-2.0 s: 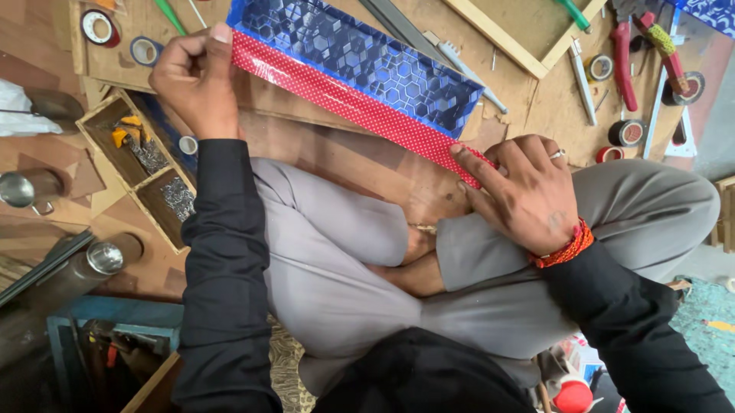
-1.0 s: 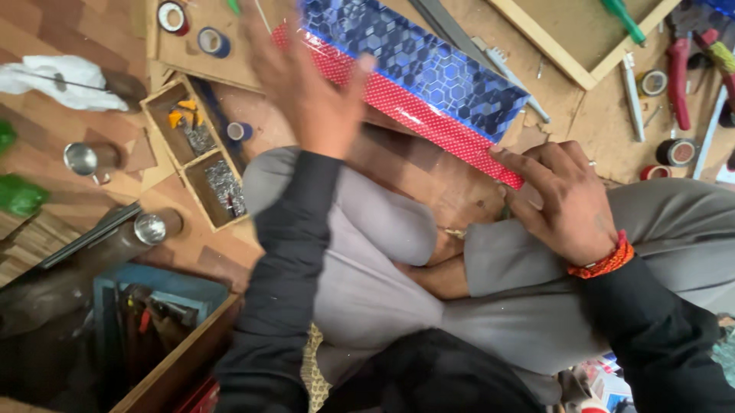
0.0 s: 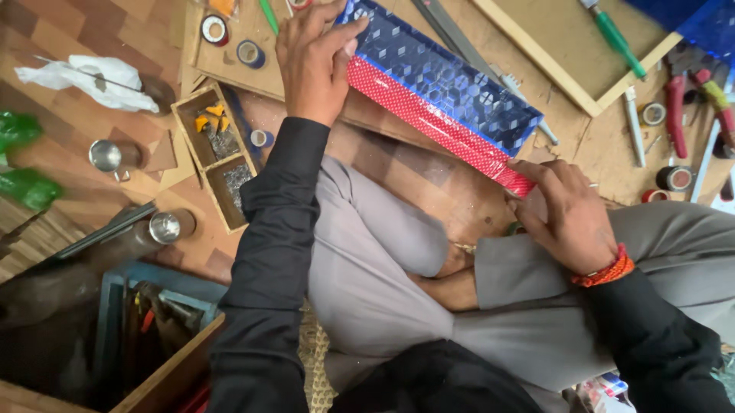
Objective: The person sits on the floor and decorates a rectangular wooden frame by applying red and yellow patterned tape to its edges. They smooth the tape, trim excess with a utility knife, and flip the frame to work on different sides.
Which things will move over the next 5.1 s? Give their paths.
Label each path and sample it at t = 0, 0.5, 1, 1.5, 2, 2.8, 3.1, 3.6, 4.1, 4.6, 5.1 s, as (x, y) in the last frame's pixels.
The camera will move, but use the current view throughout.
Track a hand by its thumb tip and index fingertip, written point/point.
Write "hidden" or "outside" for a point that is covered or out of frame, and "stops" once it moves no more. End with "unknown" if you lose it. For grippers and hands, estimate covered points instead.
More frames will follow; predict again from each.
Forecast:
rectangular wooden frame with blue patterned panel: (434, 89) (432, 75) (425, 76) (415, 66) (391, 44) (411, 18) (400, 69) (416, 81) (405, 85) (408, 66) (409, 15)
red dotted tape roll: (525, 189) (502, 166) stops
left hand: (351, 45)/(362, 21) (349, 44)/(369, 16) (362, 55)/(361, 20) (352, 33)/(368, 12) (343, 24)/outside outside (308, 29)/(292, 14) (375, 34)/(315, 21) (332, 22)/(323, 32) (338, 19)/(325, 41) outside
right hand: (511, 204)/(512, 160) (495, 142)/(508, 120) (491, 151)/(504, 111) (448, 123)/(461, 88) (383, 84)/(380, 50) (336, 12)/outside (335, 29)/(334, 0) (353, 19)/outside (332, 38)/outside (454, 143)/(414, 87) (424, 124)/(438, 47)

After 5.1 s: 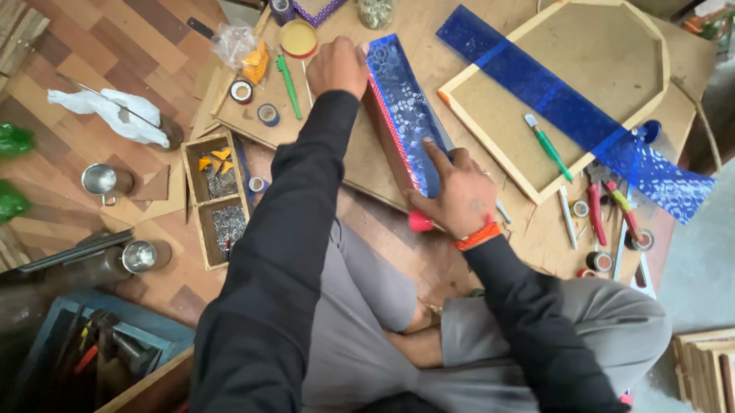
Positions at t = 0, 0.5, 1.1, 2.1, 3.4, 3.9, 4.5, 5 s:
rectangular wooden frame with blue patterned panel: (405, 115) (405, 108) (409, 123) (420, 152) (424, 153) (422, 152) (418, 150) (416, 152)
red dotted tape roll: (420, 221) (420, 221) (420, 221) (488, 204) (473, 198) (473, 199) (468, 197) (468, 196)
left hand: (363, 47)/(349, 52) (398, 121)/(385, 134) (401, 174)/(406, 164) (411, 220)/(428, 194) (456, 191)/(423, 174) (418, 197)/(416, 174) (430, 211)/(425, 175) (412, 216)/(423, 175)
right hand: (410, 197)/(427, 141) (405, 190)/(423, 139) (428, 210)/(463, 171) (462, 211)/(479, 197) (463, 193)/(462, 179) (449, 193)/(455, 168) (439, 205)/(434, 167) (452, 202)/(430, 161)

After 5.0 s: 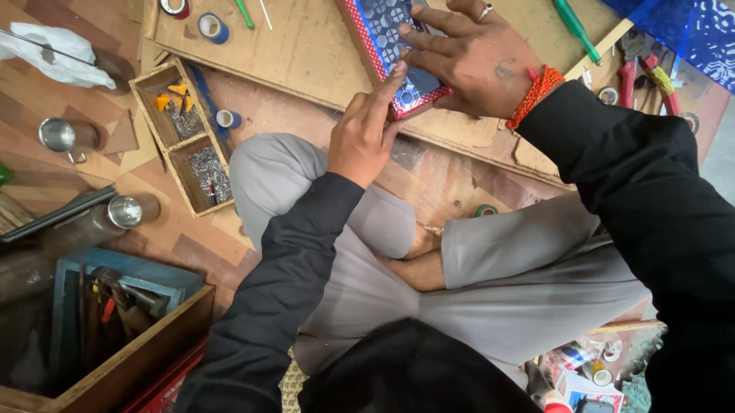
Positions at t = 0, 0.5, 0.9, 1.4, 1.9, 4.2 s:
rectangular wooden frame with blue patterned panel: (390, 40) (386, 38) (383, 24) outside (375, 76) hidden
red dotted tape roll: (456, 89) (457, 89) (457, 89) (457, 89) (271, 101) (476, 130)
left hand: (396, 126)/(400, 69) (384, 129)/(396, 72) (415, 124)/(399, 72) (320, 109)/(291, 85) (253, 53)/(252, 44) unknown
right hand: (442, 102)/(410, 50) (413, 111)/(412, 51) (418, 22)/outside outside (353, 88)/(349, 87) (478, 130)/(477, 123)

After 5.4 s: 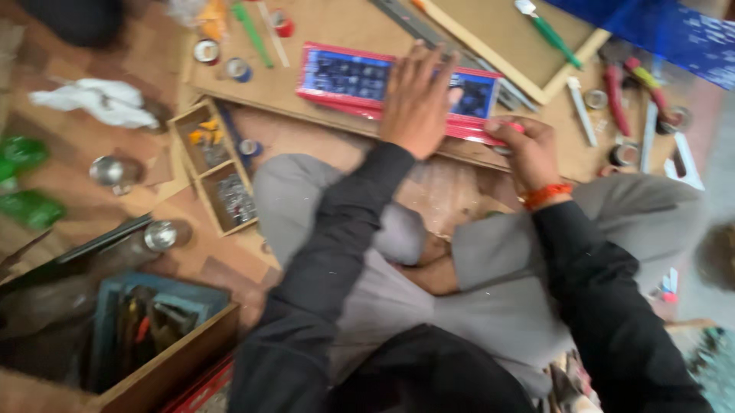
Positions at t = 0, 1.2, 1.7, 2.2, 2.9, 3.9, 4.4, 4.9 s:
rectangular wooden frame with blue patterned panel: (390, 89) (354, 85) (440, 95) (392, 86) (370, 51) (366, 48) (374, 71) (381, 82)
red dotted tape roll: (509, 132) hidden hidden hidden (398, 140) (390, 158) (405, 163) (466, 123)
left hand: (459, 96)/(458, 56) (458, 133)/(485, 33) unknown
right hand: (494, 126)/(491, 125) (458, 131)/(453, 50) (452, 134)/(439, 73) (453, 133)/(442, 85) (385, 140)/(398, 82) (395, 170)/(429, 140) (405, 185)/(411, 171) (439, 130)/(473, 126)

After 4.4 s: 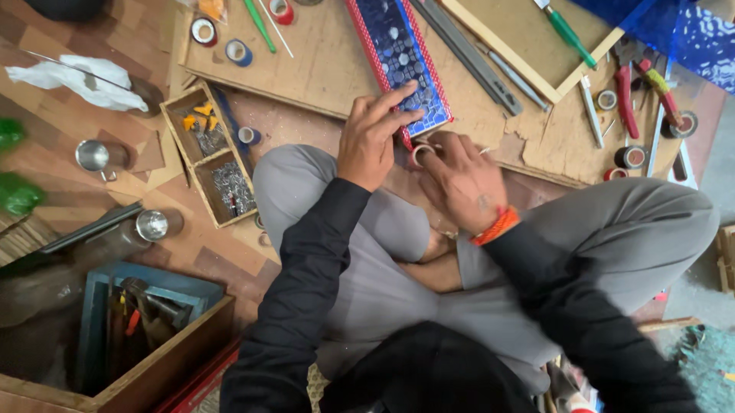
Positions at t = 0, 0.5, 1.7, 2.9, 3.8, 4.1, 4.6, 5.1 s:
rectangular wooden frame with blue patterned panel: (397, 57) (404, 70) (407, 65) (399, 57) (396, 42) (405, 28) (411, 15) (411, 15)
red dotted tape roll: (424, 156) (488, 117) (487, 106) hidden hidden hidden (489, 84) (474, 91)
thin utility knife blade: (276, 29) (276, 29) (276, 29) (276, 29) (268, 13) (332, 36) (530, 108) (515, 98)
left hand: (391, 125)/(419, 110) (417, 151)/(407, 123) (436, 108)/(400, 77) (383, 128)/(417, 95) (284, 42)/(267, 36) (290, 58)/(289, 71) (474, 150)/(464, 145) (482, 91)/(479, 64)
right hand: (423, 179)/(430, 165) (460, 123)/(496, 120) (465, 110)/(484, 110) (431, 122)/(419, 69) (407, 132)/(417, 73) (428, 124)/(442, 69) (507, 117)/(512, 98) (493, 123)/(496, 111)

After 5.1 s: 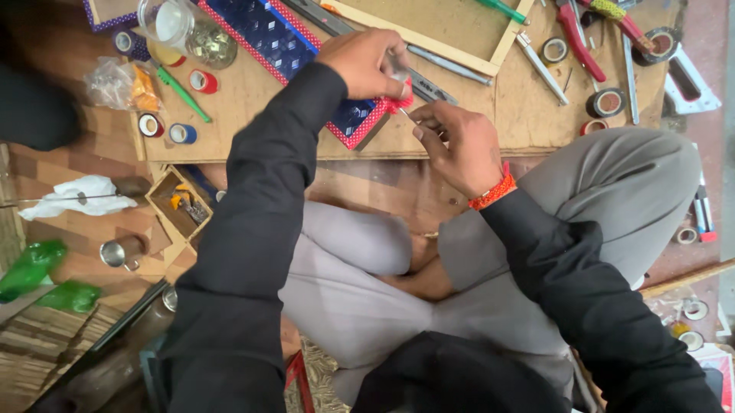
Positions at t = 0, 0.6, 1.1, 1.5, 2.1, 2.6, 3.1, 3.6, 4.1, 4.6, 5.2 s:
rectangular wooden frame with blue patterned panel: (281, 52) (281, 52) (281, 52) (281, 52) (284, 55) (305, 61) (292, 95) (268, 85) (262, 66) stops
red dotted tape roll: (400, 96) (400, 69) (261, 108) (251, 127) stops
thin utility knife blade: (407, 116) (407, 115) (422, 95) (445, 90) (441, 92) (434, 91) hidden hidden hidden hidden hidden
left hand: (404, 96)/(395, 67) (400, 76)/(397, 47) (275, 109)/(258, 93) (334, 122)/(328, 98) (385, 91)/(378, 61) (354, 149)/(304, 119) (346, 165)/(301, 136) (331, 166)/(318, 143) (332, 162)/(331, 137) (334, 164)/(332, 140) (328, 168)/(326, 145)
right hand: (416, 131)/(415, 118) (417, 122)/(414, 111) (434, 108)/(430, 97) (443, 98)/(442, 81) (445, 99)/(442, 82) (433, 104)/(436, 96) (353, 157)/(350, 156) (318, 69)/(321, 68) outside outside outside

